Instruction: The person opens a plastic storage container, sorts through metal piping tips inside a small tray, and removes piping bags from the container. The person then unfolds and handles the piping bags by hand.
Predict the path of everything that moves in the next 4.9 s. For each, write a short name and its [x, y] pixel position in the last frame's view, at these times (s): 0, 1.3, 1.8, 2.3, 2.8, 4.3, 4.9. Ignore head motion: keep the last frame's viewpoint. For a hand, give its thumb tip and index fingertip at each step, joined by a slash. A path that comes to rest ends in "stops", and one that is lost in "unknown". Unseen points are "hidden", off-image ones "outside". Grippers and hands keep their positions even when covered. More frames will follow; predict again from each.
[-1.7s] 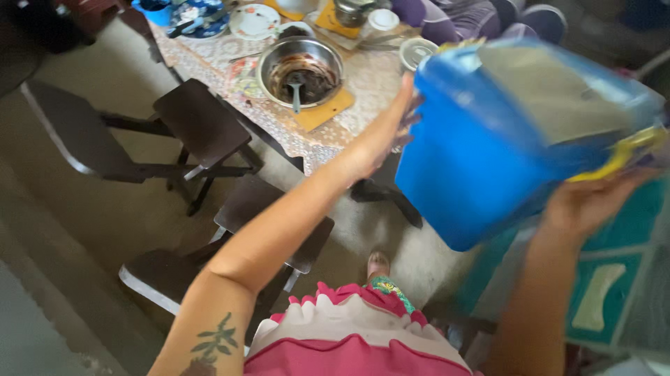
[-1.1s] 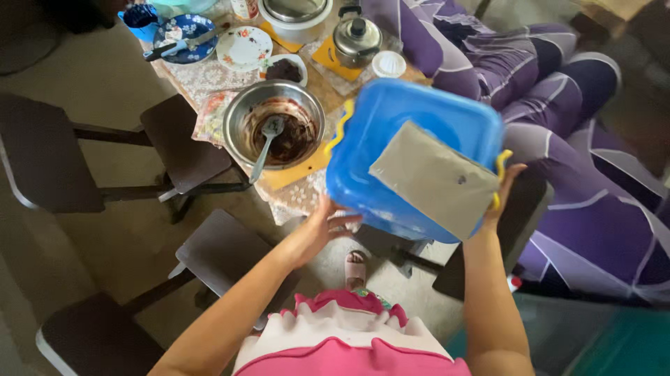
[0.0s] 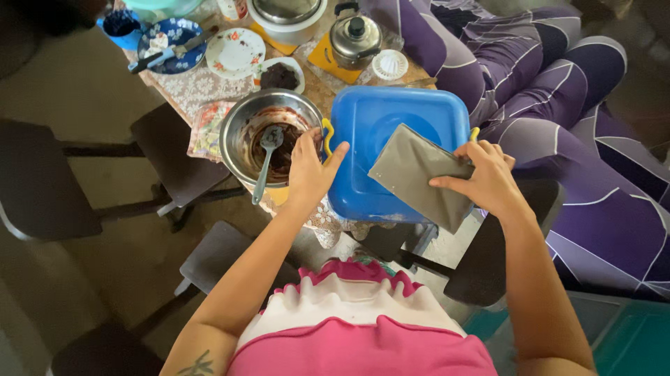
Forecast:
translucent blue lid: [400, 151] [419, 138] [407, 147] [406, 150] stops
flat grey rectangular packet: [422, 175] [462, 82] [481, 92] stops
left hand: [345, 148]/[318, 129] [340, 130]/[334, 123] [332, 131]/[322, 135] [332, 132]/[323, 132] [330, 131]/[321, 131] [313, 133]/[321, 148] [338, 165]/[320, 143]
right hand: [434, 186]/[455, 155] [444, 105]/[453, 100] [471, 89]/[471, 95] [468, 134]/[482, 128] [473, 132]/[475, 144] [480, 129]/[465, 137] [484, 134]/[473, 132]

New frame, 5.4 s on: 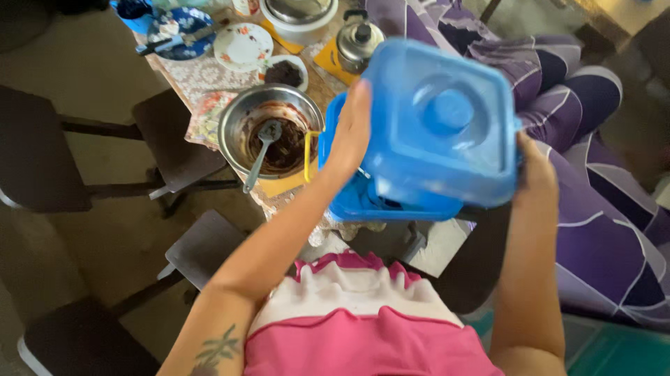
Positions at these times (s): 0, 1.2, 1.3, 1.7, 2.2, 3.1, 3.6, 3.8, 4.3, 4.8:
translucent blue lid: [444, 120] [591, 207] [588, 206] stops
oval metal tray of piping tips: hidden [423, 167] [423, 167] [423, 167] [423, 167] [423, 167] [409, 158] [428, 148] [450, 117] [429, 116]
white piping bags: hidden [416, 149] [416, 149] [416, 149] [405, 173] [416, 155] [412, 143] [410, 134] stops
left hand: [365, 92]/[360, 77] [359, 135]/[357, 121] [362, 135]/[360, 121] [398, 133]/[398, 119] [382, 187]/[418, 165] [410, 138]/[417, 128] [408, 138]/[421, 118] [409, 136]/[418, 116] [374, 139]/[372, 130] [376, 172]/[379, 162]
right hand: [528, 133]/[513, 133] [581, 210]/[566, 211] [573, 211]/[555, 214] [582, 222]/[564, 234] [503, 155]/[507, 152] [403, 198]/[397, 197] [387, 199]/[393, 195] [387, 198]/[393, 195] [388, 198]/[388, 187] [389, 206]/[390, 188]

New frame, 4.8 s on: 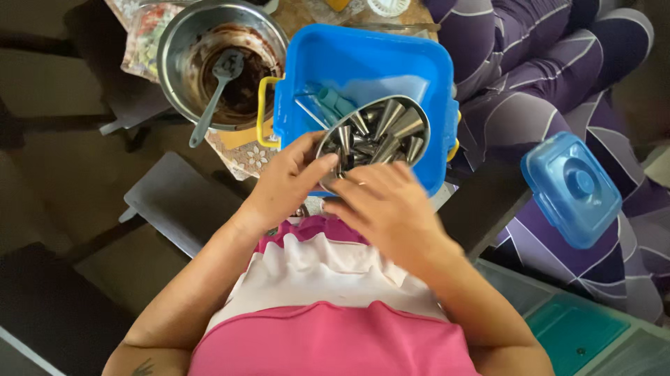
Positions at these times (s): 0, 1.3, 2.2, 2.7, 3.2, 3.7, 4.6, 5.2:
oval metal tray of piping tips: [374, 140] [271, 158] [268, 172] [274, 182] [274, 179] [262, 179] [275, 184] [266, 180]
metal piping tip: hidden [355, 146] [364, 151] [347, 167] hidden hidden hidden hidden
metal piping tip: hidden hidden hidden hidden hidden [325, 153] [396, 116] [338, 153]
left hand: [333, 155]/[341, 137] [288, 150]/[305, 136] [290, 160]/[305, 145] [290, 162]/[307, 149] [297, 164]/[310, 149] [291, 158]/[311, 150] stops
right hand: [342, 205]/[344, 184] [361, 162]/[360, 137] [369, 166]/[369, 143] [359, 177]/[350, 157] [335, 161]/[334, 142] [330, 166]/[333, 146] [414, 112]/[401, 112] [347, 158]/[349, 144]

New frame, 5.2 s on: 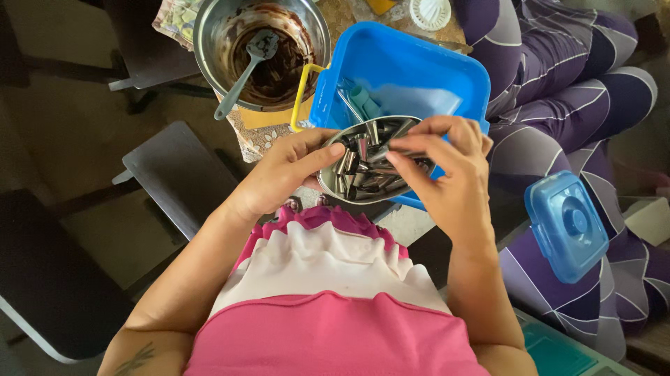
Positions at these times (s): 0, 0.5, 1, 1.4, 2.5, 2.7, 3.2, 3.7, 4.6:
metal piping tip: hidden hidden hidden hidden hidden hidden hidden [348, 159] [381, 159]
right hand: [392, 158]/[399, 144] [343, 175]/[350, 153] [359, 178]/[368, 155] [351, 171]/[357, 153] [377, 155]/[390, 146] [378, 153]/[390, 144] [390, 147]/[400, 133] [353, 167]/[358, 151] [392, 165]/[398, 155]

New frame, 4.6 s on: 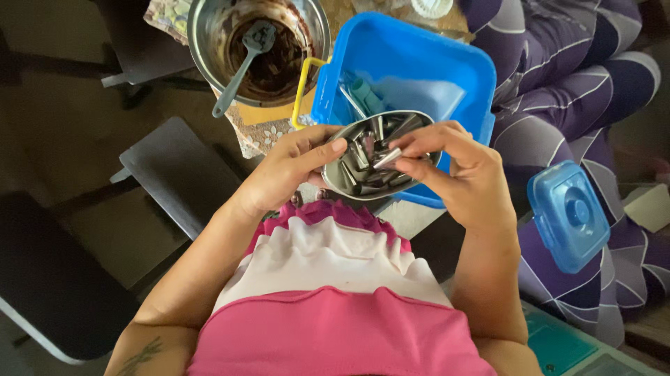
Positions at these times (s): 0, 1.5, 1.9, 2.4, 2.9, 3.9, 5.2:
oval metal tray of piping tips: [379, 155] [381, 152] [383, 153] [387, 152] [384, 152] [391, 154] [393, 155]
metal piping tip: [387, 159] [417, 143] [409, 148] hidden hidden hidden hidden
right hand: [399, 164]/[405, 154] [425, 150]/[435, 131] [413, 155]/[424, 143] [422, 138]/[431, 128] [394, 175]/[393, 156] [445, 152]/[456, 137] [436, 143]/[447, 136]

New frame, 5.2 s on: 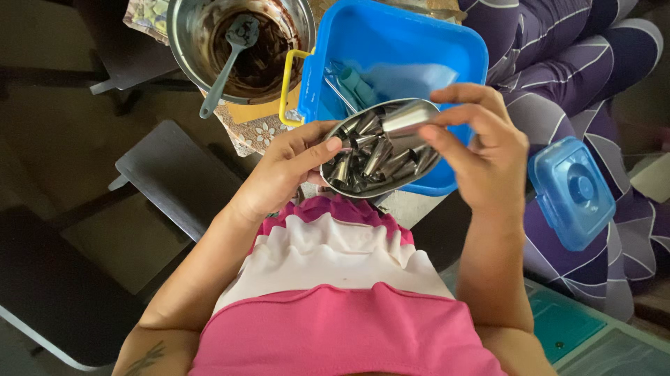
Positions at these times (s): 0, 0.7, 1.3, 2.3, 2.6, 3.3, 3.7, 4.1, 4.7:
oval metal tray of piping tips: [381, 147] [379, 151] [372, 155] [383, 154] [382, 156] [374, 149] [371, 145] [371, 138] [374, 132]
large metal piping tip: [408, 118] [406, 132] hidden [417, 136] [416, 138] [412, 128] [409, 122] [407, 116] [409, 108]
long metal piping tip: hidden [391, 171] [389, 174] [442, 119] [439, 121] [402, 147] [408, 139] [431, 127] [440, 115]
left hand: [332, 142]/[350, 128] [336, 142]/[353, 132] [338, 144]/[354, 140] [337, 142]/[357, 136] [337, 143]/[356, 138] [333, 142]/[350, 130] [329, 137]/[348, 128] [324, 127]/[345, 123] [324, 122]/[345, 117]
right hand: [423, 132]/[434, 124] [404, 184]/[400, 165] [397, 185]/[399, 172] [446, 130]/[444, 104] [450, 122]/[437, 110] [410, 163]/[410, 121] [418, 152]/[411, 119] [436, 137]/[440, 102] [443, 130]/[456, 117]

